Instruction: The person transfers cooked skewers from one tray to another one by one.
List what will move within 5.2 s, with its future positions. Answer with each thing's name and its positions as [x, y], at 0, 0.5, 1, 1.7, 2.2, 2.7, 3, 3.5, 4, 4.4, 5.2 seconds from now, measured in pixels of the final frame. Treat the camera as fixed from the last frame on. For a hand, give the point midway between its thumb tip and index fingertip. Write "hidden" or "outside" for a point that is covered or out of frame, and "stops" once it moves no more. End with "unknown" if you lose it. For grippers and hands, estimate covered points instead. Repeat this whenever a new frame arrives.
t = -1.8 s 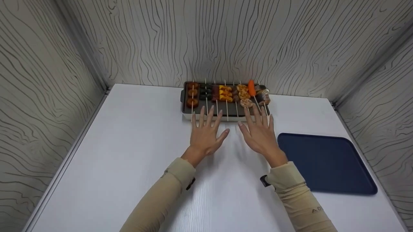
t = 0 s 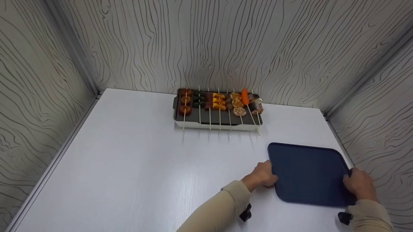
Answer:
dark blue tray: [310, 174] [311, 175] [315, 170] [301, 163] [282, 162] [263, 160] [249, 161] [228, 162] [221, 164] stops
right hand: [353, 178] [356, 181] [361, 174] [347, 168] [327, 164] [306, 163] [292, 163] [272, 165] [264, 168] stops

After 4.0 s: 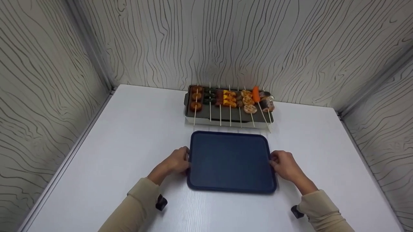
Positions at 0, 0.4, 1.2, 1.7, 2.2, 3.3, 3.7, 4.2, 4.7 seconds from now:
dark fish chunk skewer: [267, 102] [267, 102] [267, 102] [267, 102] [267, 102] [269, 100] [274, 100] [284, 102] [294, 111]
left hand: [197, 167] [195, 164] [198, 156] stops
right hand: [274, 166] [274, 167] [273, 167] [276, 158] [286, 124] [276, 125] [281, 125] [290, 130] [299, 141]

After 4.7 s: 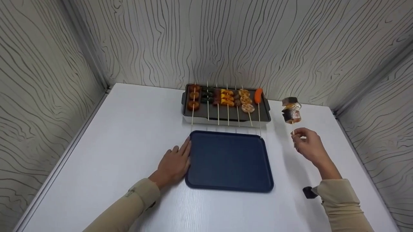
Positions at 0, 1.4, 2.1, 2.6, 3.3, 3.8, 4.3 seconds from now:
dark fish chunk skewer: [291, 110] [277, 145] [267, 151] [266, 152] stops
right hand: [296, 140] [285, 176] [277, 183] [275, 185] [275, 186] [279, 182] [298, 156]

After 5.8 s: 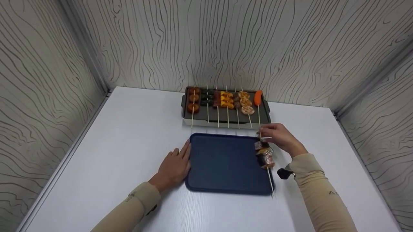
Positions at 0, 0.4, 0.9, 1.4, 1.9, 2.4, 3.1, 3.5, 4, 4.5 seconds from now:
orange sausage skewer: [258, 99] [258, 99] [266, 95] [273, 95] [281, 99] [287, 107] [284, 118] [269, 134] [256, 145] [252, 147]
right hand: [264, 134] [263, 136] [269, 139] [276, 140] [285, 146] [291, 156] [291, 171] [282, 189] [272, 201] [266, 200]

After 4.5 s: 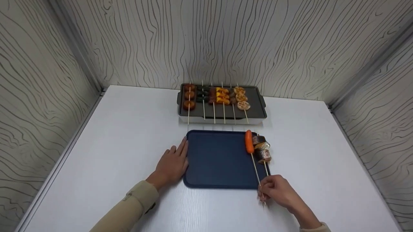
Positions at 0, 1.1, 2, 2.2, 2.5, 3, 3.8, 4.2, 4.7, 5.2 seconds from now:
lotus root slice skewer: [241, 98] [241, 98] [241, 98] [241, 98] [241, 98] [241, 98] [241, 98] [242, 97] [245, 96] [263, 91]
right hand: [264, 194] [265, 191] [276, 180] [285, 169] [293, 152] [285, 128] [257, 122] [251, 122] [256, 124] [272, 122]

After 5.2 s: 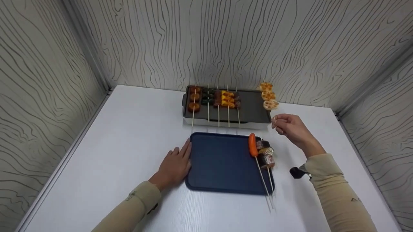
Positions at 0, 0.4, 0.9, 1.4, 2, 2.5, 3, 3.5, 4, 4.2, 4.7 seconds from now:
lotus root slice skewer: [268, 96] [281, 98] [284, 113] [269, 135] [254, 150] [246, 154] [245, 155] [244, 154] [243, 153] stops
right hand: [277, 127] [289, 133] [292, 150] [279, 172] [264, 188] [256, 190] [252, 191] [252, 190] [251, 190] [251, 190] [255, 187]

